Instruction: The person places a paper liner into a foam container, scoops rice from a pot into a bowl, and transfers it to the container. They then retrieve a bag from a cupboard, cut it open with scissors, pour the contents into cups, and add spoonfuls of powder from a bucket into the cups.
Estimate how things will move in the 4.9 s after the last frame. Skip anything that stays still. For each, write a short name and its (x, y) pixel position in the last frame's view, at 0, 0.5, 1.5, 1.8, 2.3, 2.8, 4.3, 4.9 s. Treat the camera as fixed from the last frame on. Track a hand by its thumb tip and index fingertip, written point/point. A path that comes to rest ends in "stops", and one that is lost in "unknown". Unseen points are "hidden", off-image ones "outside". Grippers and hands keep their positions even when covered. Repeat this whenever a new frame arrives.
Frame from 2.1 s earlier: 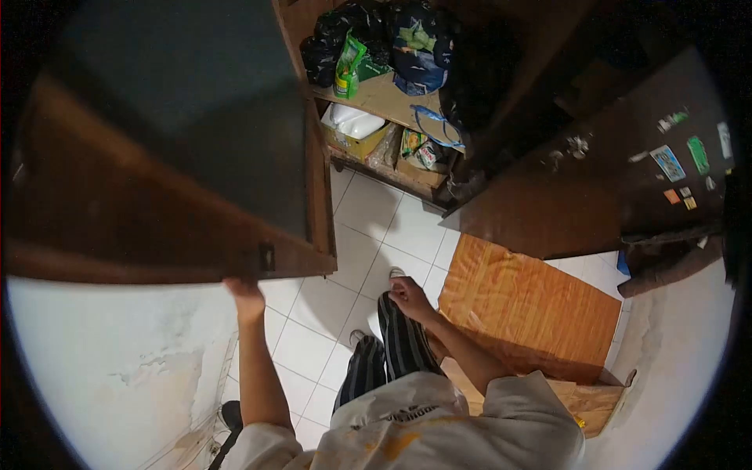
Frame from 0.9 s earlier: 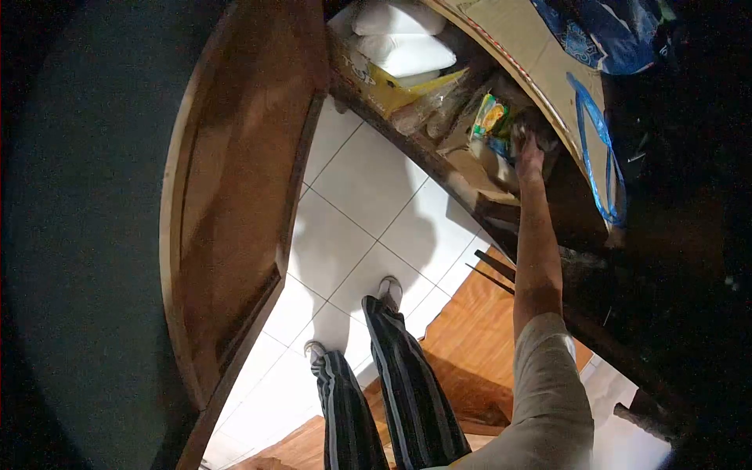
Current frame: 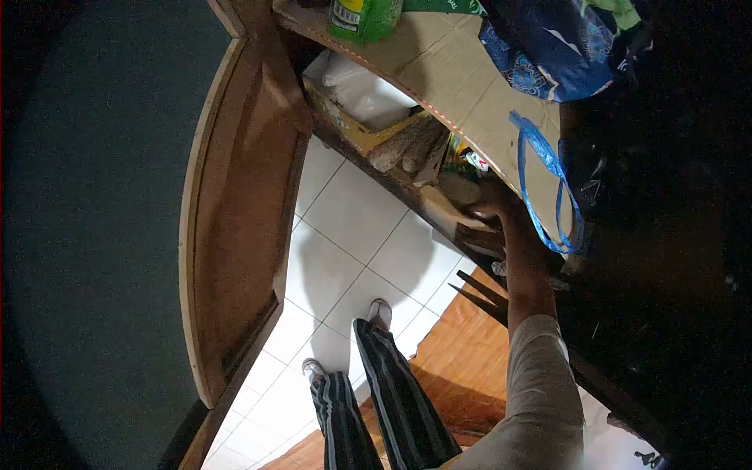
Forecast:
wooden cupboard door with dark panel: (159, 229) (142, 237) hidden hidden hidden hidden hidden hidden
clear plastic bag of sugar: (464, 192) (487, 199) outside outside outside hidden hidden hidden
left hand: (230, 373)/(221, 363) (209, 400)/(199, 385) unknown
right hand: (473, 194)/(484, 178) (498, 199)/(503, 186) outside outside outside unknown

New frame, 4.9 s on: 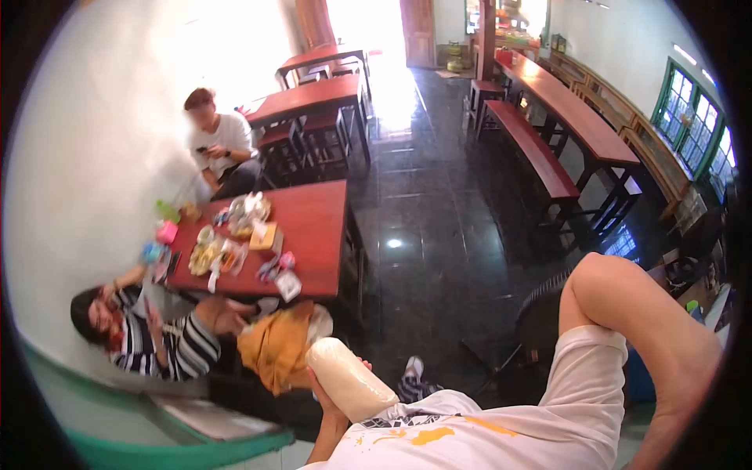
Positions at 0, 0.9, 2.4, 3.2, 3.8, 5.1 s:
clear plastic bag of sugar: (350, 381) (400, 77) (388, 30) (381, 20) (375, 16) (420, 20)
left hand: (300, 367)/(343, 350) (384, 70)/(402, 72) (380, 28)/(385, 29) (375, 19)/(380, 19) (370, 15)/(374, 16) (420, 18)/(422, 21)

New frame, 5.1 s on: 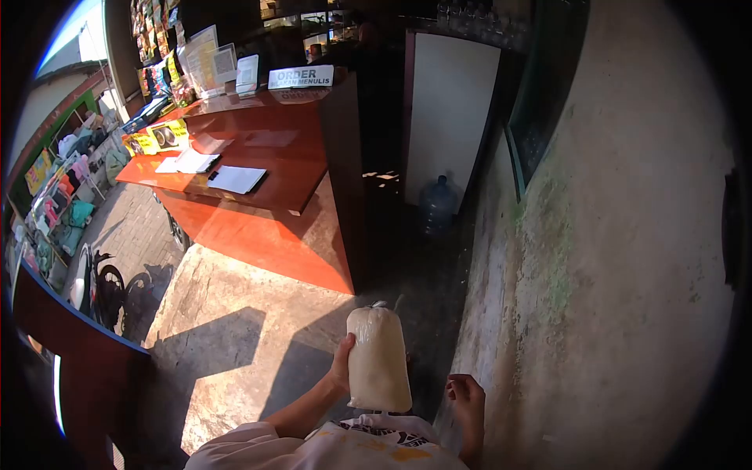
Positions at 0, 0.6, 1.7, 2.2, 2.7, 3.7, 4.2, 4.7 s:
clear plastic bag of sugar: (378, 358) (421, 160) (336, 87) (269, 98) (245, 108) stops
black-handled scissors: hidden hidden (226, 139) (226, 139) (226, 139) (231, 134) (245, 112) (243, 112)
left hand: (343, 331)/(389, 333) (412, 159)/(425, 168) (337, 88)/(326, 94) (273, 99)/(262, 103) (245, 108)/(238, 113) (239, 116)/(235, 118) stops
right hand: (453, 379)/(450, 377) (427, 132)/(420, 129) (327, 76)/(327, 76) (266, 91)/(265, 91) (239, 106)/(238, 107) (235, 128)/(231, 127) (250, 106)/(243, 107) (248, 108)/(242, 107)

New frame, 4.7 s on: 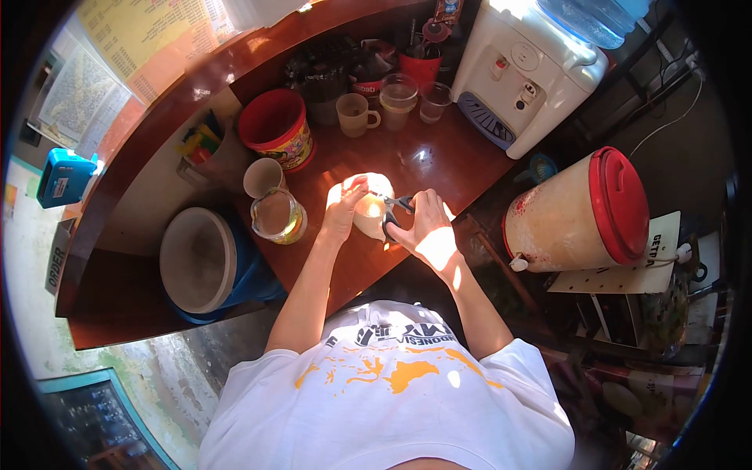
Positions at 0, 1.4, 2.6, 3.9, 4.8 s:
clear plastic bag of sugar: (371, 206) (369, 203) (369, 190) (297, 114) (284, 115)
black-handled scissors: (394, 209) (427, 188) (425, 182) stops
left hand: (368, 184)/(371, 178) (363, 181)/(367, 178) (370, 222)/(349, 181) (278, 111)/(290, 120) (266, 115)/(279, 106)
right hand: (393, 226)/(415, 206) (427, 197)/(440, 184) (355, 210)/(366, 171) (264, 113)/(282, 111) (262, 100)/(268, 101)

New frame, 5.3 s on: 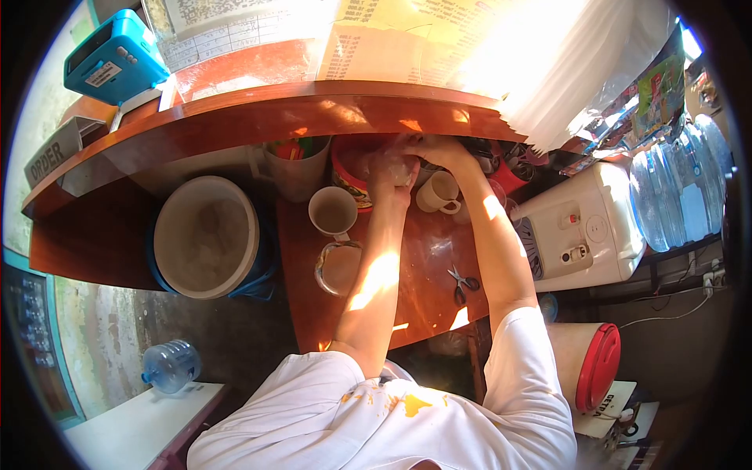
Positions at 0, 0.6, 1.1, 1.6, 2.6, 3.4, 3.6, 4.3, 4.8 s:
clear plastic bag of sugar: (397, 162) (390, 158) (394, 150) (456, 174) (425, 366) (441, 339) (444, 340) hidden hidden
clear plastic cup: (340, 268) (340, 268) (340, 268) (340, 268) (340, 268) (340, 268) (340, 268) (379, 263) (391, 283)
left hand: (379, 143)/(394, 139) (378, 154)/(394, 146) (421, 227)/(427, 221) (378, 332)/(386, 324) (413, 387)/(419, 376) (327, 322)/(313, 307) (327, 307)/(299, 283) (370, 293)/(344, 261) (358, 302)/(359, 262)
right hand: (395, 146)/(398, 140) (399, 143)/(403, 141) (414, 122)/(418, 111) (479, 223)/(476, 206) (418, 383)/(420, 378) (468, 314)/(470, 313) (460, 330)/(462, 327) (401, 274)/(401, 267) (395, 281)/(388, 266)

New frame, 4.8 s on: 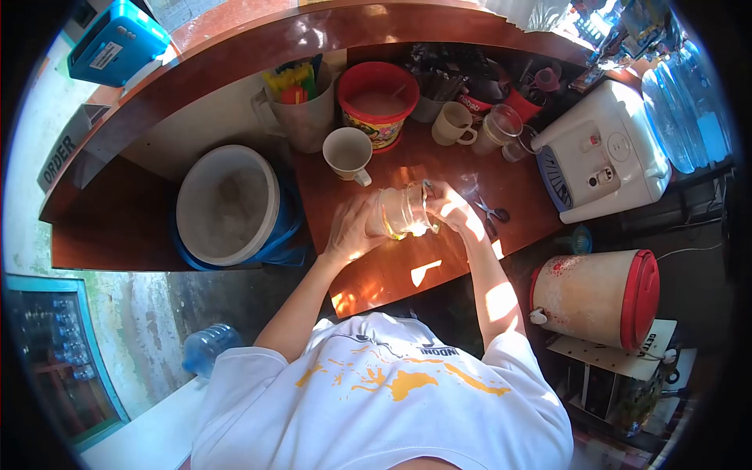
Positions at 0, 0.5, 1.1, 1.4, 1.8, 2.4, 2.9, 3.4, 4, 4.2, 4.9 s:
clear plastic cup: (376, 215) (382, 207) (391, 156) stops
clear plastic cup: hidden hidden hidden hidden (435, 214) (385, 212) stops
clear plastic cup: hidden hidden hidden hidden hidden hidden (431, 240) (433, 231) (432, 231) (433, 231) (423, 227)
clear plastic cup: (414, 209) (480, 173) (460, 155) (486, 150) (467, 198) (456, 221) (465, 232) (489, 181) (493, 171) (516, 170) (475, 239)
left hand: (384, 236)/(378, 192) (394, 217)/(377, 181) (415, 202)/(390, 176) (446, 196)/(426, 168) (439, 237)/(421, 196) (392, 232)/(364, 211) (437, 254)/(424, 223) (434, 255)/(415, 225) (436, 263)/(418, 231) (435, 264)/(418, 232) (397, 280)/(395, 254)
right hand: (418, 206)/(409, 193) (487, 166)/(482, 157) (465, 145)/(472, 139) (487, 142)/(487, 128) (467, 189)/(466, 166) (456, 210)/(466, 201) (468, 211)/(476, 204) (498, 177)/(505, 176) (505, 161)/(507, 152) (527, 161)/(527, 159) (506, 220)/(505, 213)

